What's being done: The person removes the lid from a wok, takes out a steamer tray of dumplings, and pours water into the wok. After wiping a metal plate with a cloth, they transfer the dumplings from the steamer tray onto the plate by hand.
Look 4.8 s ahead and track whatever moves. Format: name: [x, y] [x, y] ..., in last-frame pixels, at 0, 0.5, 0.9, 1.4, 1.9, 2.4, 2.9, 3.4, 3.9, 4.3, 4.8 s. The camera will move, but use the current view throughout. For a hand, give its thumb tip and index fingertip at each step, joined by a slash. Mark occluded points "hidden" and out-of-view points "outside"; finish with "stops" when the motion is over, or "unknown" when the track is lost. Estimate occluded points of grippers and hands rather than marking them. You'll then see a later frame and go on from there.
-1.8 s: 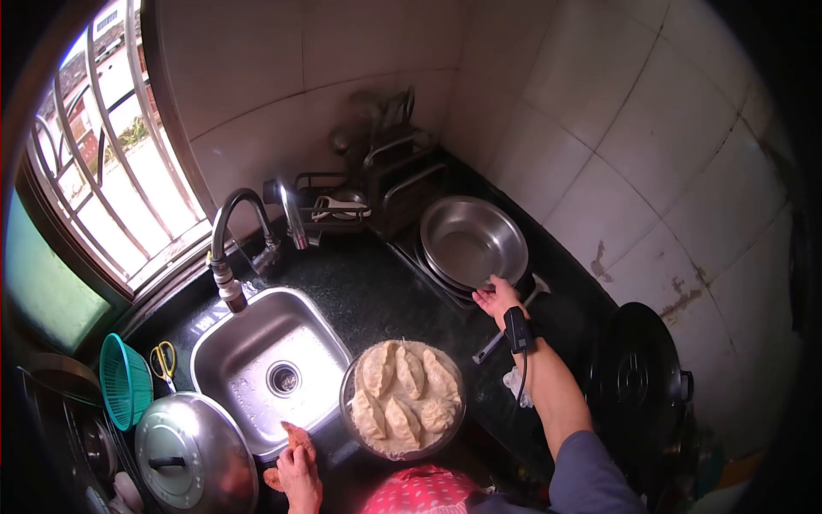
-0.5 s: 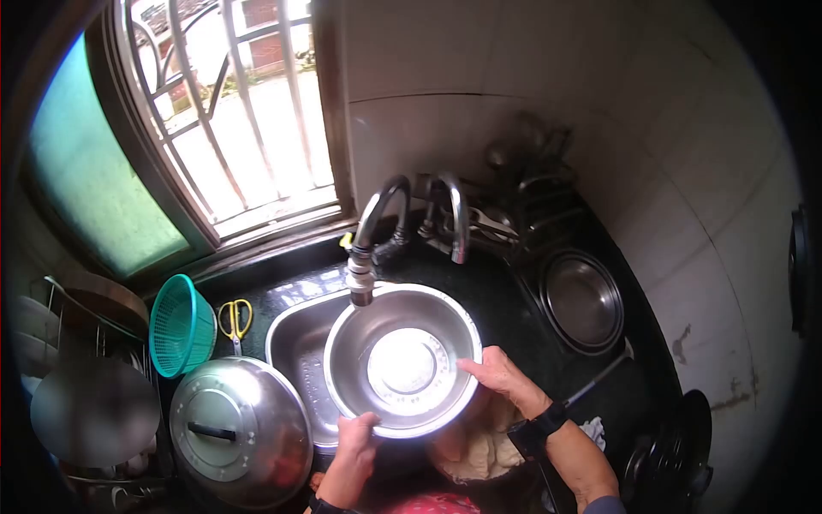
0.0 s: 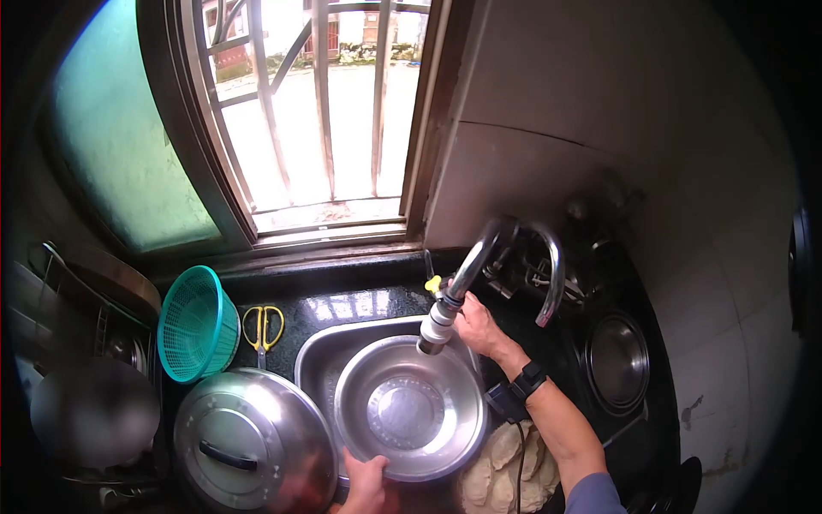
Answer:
deep steel basin: [410, 409] [404, 399] [402, 402] [389, 397] [398, 392] [398, 388] [400, 391] [405, 395] [397, 400] [393, 401] [398, 408]
faucet handle: [460, 296] [449, 280] [450, 287] stops
left hand: [386, 461]/[358, 437] [384, 454]/[355, 432] [383, 455]/[362, 433] [375, 453]/[370, 441] [378, 441]/[376, 431] [379, 435]/[378, 427] [379, 437]/[376, 427] [385, 445]/[379, 434] [380, 448]/[375, 439] [376, 455]/[360, 441] [378, 457]/[358, 434]
right hand: [453, 312]/[453, 283] [428, 300]/[421, 266] [493, 361]/[487, 333] [574, 472]/[580, 452] outside outside outside outside [576, 499]/[585, 480] [537, 440]/[536, 420] [483, 341]/[479, 332]

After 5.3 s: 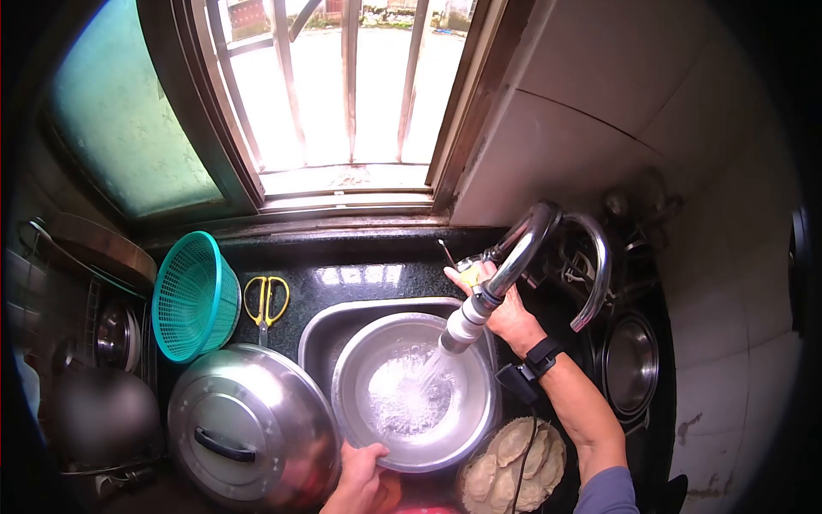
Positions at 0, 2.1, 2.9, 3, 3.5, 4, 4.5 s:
deep steel basin: [414, 392] outside outside outside outside outside outside
left hand: [385, 451]/[366, 422] outside outside outside outside unknown
right hand: [462, 285]/[460, 274] outside outside outside outside outside outside

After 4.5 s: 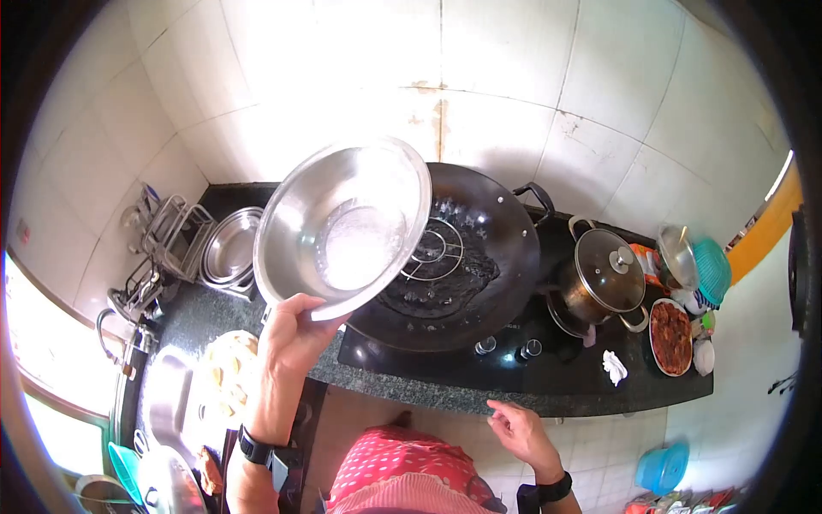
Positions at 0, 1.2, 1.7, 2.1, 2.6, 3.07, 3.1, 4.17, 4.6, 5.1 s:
deep steel basin: [343, 230] [337, 235] [340, 218] [343, 221] [340, 225] [331, 246] [331, 247] [350, 284] [377, 294] [382, 290]
left hand: [316, 301]/[325, 285] [308, 301]/[323, 291] [312, 280]/[326, 272] [315, 284]/[329, 275] [316, 284]/[327, 272] [321, 294]/[327, 285] [322, 296]/[327, 285] [377, 313]/[350, 309] [406, 326]/[373, 313] [411, 325]/[381, 314]
right hand: [491, 422]/[492, 406] [480, 347]/[482, 346] [487, 355]/[487, 348] [487, 356]/[487, 345] [488, 355]/[485, 340] [492, 357]/[483, 334] [492, 358]/[483, 334] [493, 353]/[483, 336] [491, 362]/[483, 346] [477, 374]/[472, 360]

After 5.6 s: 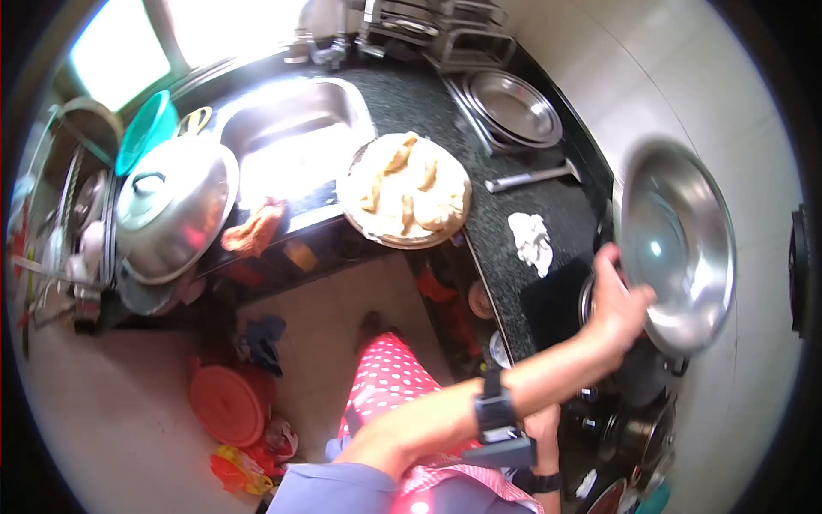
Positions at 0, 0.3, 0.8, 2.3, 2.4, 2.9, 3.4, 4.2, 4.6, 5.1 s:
deep steel basin: [674, 247] [476, 118] [330, 84] [281, 120] [281, 122] [280, 125] [287, 119] [283, 115] [279, 120] [252, 137]
left hand: [646, 294]/[619, 251] [469, 149]/[452, 139] [315, 126]/[310, 125] [267, 147]/[252, 152] [268, 149]/[253, 154] [266, 151]/[252, 155] [268, 146]/[266, 150] [263, 142]/[263, 145] [255, 151]/[259, 153] [202, 190]/[217, 181]
right hand: [527, 398]/[530, 386] [498, 397]/[503, 384] [480, 152]/[480, 135] [305, 69]/[307, 52] [304, 69]/[308, 52] [302, 64]/[301, 49] [316, 66]/[305, 49] [317, 57]/[304, 49] [327, 56]/[320, 44] [280, 149]/[276, 180]

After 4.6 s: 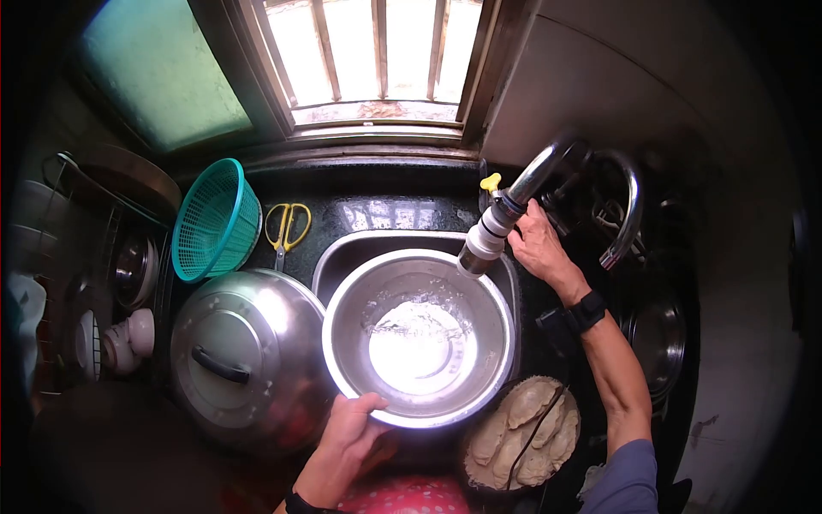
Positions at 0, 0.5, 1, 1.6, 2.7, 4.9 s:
deep steel basin: [419, 338] [391, 437] outside hidden hidden [588, 314]
domed steel wok lid: [253, 362] [253, 362] [253, 362] [253, 362] [253, 362] [311, 477]
left hand: [383, 403]/[382, 376] [319, 476]/[332, 446] outside outside outside/[429, 506] outside
right hand: [505, 233]/[501, 202] [434, 506]/[411, 484] outside unknown

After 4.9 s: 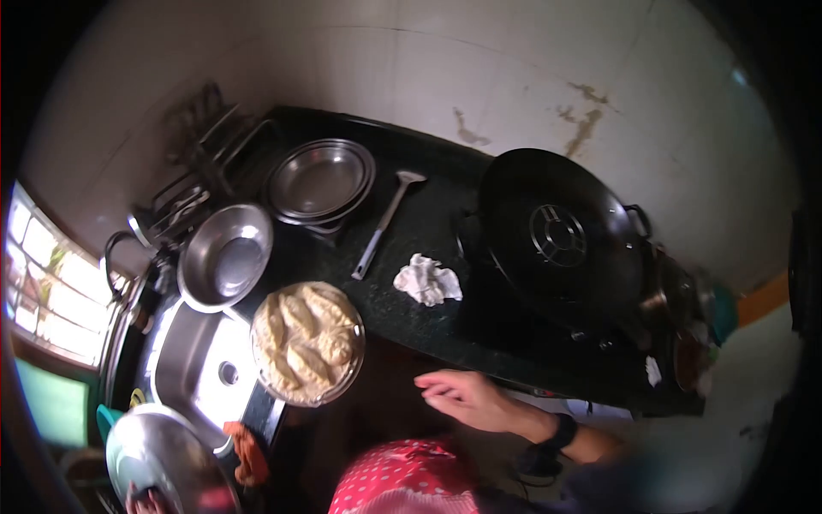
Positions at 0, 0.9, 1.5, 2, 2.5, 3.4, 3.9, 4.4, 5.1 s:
domed steel wok lid: [167, 469] [605, 223] [575, 244] [564, 232] stops
nested shallow steel plates: [320, 180] [320, 180] [320, 180] [320, 180] [320, 180] [320, 180] [320, 180] [314, 177] [346, 145]
left hand: [138, 505]/[129, 489] [641, 174]/[638, 177] [607, 200]/[606, 205] [583, 218]/[551, 191] [228, 394]/[221, 382] [240, 351]/[247, 347] [212, 383]/[214, 378] [210, 385]/[212, 382] [281, 250]/[287, 252]
right hand: [432, 400]/[419, 381] [639, 431]/[635, 423] [634, 436]/[630, 426] [620, 408]/[612, 404] [490, 395]/[482, 394] [367, 287]/[371, 294] [368, 189]/[371, 188] [346, 185]/[354, 183] [385, 170]/[390, 180]

